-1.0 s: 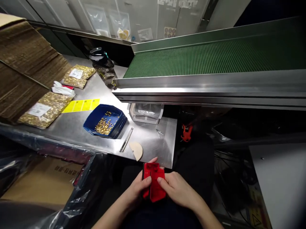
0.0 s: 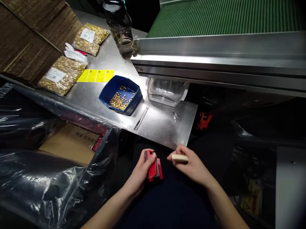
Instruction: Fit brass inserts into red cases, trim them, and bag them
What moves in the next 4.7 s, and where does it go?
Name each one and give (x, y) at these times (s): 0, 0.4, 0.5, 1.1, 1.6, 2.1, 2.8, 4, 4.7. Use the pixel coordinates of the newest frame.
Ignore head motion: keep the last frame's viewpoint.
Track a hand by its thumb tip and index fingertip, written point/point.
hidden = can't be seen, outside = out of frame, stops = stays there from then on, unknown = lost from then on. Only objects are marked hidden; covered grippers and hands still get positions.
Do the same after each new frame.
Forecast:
red plastic case with black trim: (153, 167) (177, 166) (184, 168) (196, 175) (191, 171) (198, 174) (206, 173) (197, 178) (195, 183)
beige half-round pad: (180, 158) (194, 178) (192, 184) (197, 201) (203, 196) (194, 220) (220, 191) (206, 182) (206, 193)
left hand: (155, 152)/(155, 152) (167, 148)/(170, 148) (172, 150)/(173, 148) (178, 147)/(193, 154) (178, 148)/(184, 154) (176, 155)/(188, 144) (196, 175)/(200, 158) (183, 153)/(196, 167) (189, 173)/(197, 172)
right hand: (174, 161)/(174, 158) (180, 182)/(183, 176) (180, 187)/(184, 182) (193, 196)/(193, 198) (191, 189)/(194, 192) (190, 201)/(183, 200) (204, 184)/(202, 187) (193, 176)/(196, 185) (192, 185)/(193, 193)

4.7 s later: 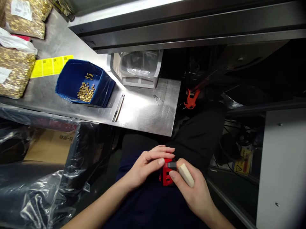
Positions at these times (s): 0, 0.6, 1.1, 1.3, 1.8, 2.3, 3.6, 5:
red plastic case with black trim: (167, 172) (168, 154) (168, 159) (164, 154) (173, 158) (148, 166) (149, 182) (149, 176)
beige half-round pad: (186, 175) (189, 160) (186, 156) (180, 153) (191, 150) (185, 174) (165, 186) (164, 173)
left hand: (165, 160)/(175, 157) (159, 137)/(168, 132) (167, 143)/(175, 140) (163, 134)/(170, 136) (152, 131)/(171, 132) (145, 145)/(156, 141) (153, 154)/(160, 162) (151, 153)/(158, 159)
right hand: (171, 171)/(174, 177) (173, 157)/(174, 161) (171, 153)/(174, 158) (167, 154)/(168, 152) (183, 152)/(175, 143) (177, 178)/(175, 170) (164, 191)/(165, 191) (162, 183)/(164, 183)

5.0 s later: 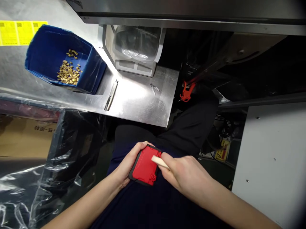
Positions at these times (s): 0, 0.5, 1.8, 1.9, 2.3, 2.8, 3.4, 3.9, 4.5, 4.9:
red plastic case with black trim: (146, 165) (144, 164) (120, 149) (122, 147) (120, 150) (117, 157) (134, 158) (109, 154) (164, 115) (162, 112)
beige half-round pad: (160, 162) (154, 163) (131, 104) stops
orange air blow gun: (187, 91) (187, 91) (186, 89) (185, 90) (182, 103) (146, 155) (153, 141) (169, 150) (183, 94) (184, 91)
left hand: (149, 143)/(155, 149) (146, 142)/(154, 147) (116, 132)/(127, 131) (116, 131)/(128, 131) (112, 135)/(122, 131) (113, 146)/(119, 138) (127, 167)/(140, 136) (101, 144)/(125, 139) (161, 110)/(158, 103) (158, 109)/(154, 100)
right hand: (160, 171)/(161, 170) (158, 171)/(159, 171) (184, 94)/(181, 91) (190, 96)/(183, 91) (185, 103)/(178, 98) (154, 157)/(156, 154) (161, 144)/(168, 141) (174, 149)/(171, 146) (182, 94)/(181, 88) (187, 90)/(182, 85)

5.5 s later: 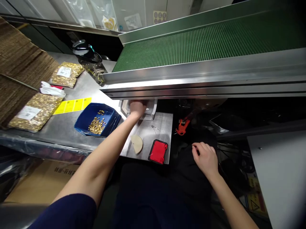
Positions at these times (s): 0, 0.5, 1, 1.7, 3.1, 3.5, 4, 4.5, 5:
red plastic case with black trim: (158, 151) (158, 151) (158, 151) (158, 151) (158, 151) (160, 153) (167, 184) (177, 171) (173, 162)
small clear plastic bag: hidden hidden (146, 119) (184, 169) (140, 179) (146, 177) (162, 169) (175, 159) (170, 159)
left hand: (149, 102)/(145, 101) (148, 104)/(143, 104) (145, 117)/(146, 119) (185, 165)/(186, 159) (136, 188)/(129, 195) (137, 177)/(132, 191) (159, 173)/(157, 181) (166, 169)/(169, 169) (174, 177)/(175, 180)
right hand: (195, 147)/(193, 147) (194, 145)/(192, 145) (189, 144)/(185, 144) (185, 164)/(183, 166) (163, 169)/(161, 172) (163, 159)/(161, 158) (174, 194)/(174, 198) (178, 183)/(178, 175) (177, 172)/(172, 167)

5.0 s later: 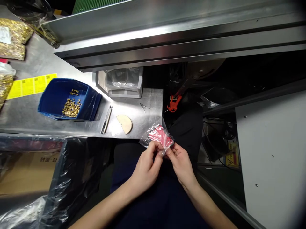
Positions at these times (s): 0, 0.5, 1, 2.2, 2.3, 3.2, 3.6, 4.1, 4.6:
red plastic case with black trim: (160, 137) (150, 138) (146, 136) (160, 147) (160, 147) (146, 183) (149, 182) (155, 174) (150, 153)
small clear plastic bag: (158, 135) (151, 138) (151, 136) (160, 148) (160, 149) (147, 185) (151, 188) (158, 175) (153, 154)
left hand: (163, 152)/(164, 154) (149, 139)/(150, 129) (141, 137)/(143, 121) (157, 150)/(158, 145) (161, 152)/(159, 146) (154, 168)/(167, 166) (136, 219)/(157, 171) (150, 150)/(162, 169) (142, 142)/(159, 147)
right hand: (166, 147)/(162, 143) (163, 137)/(166, 136) (167, 129)/(167, 131) (157, 165)/(153, 151) (154, 172)/(152, 151) (161, 179)/(165, 183) (169, 191)/(168, 198) (163, 164)/(158, 166) (159, 159)/(158, 154)

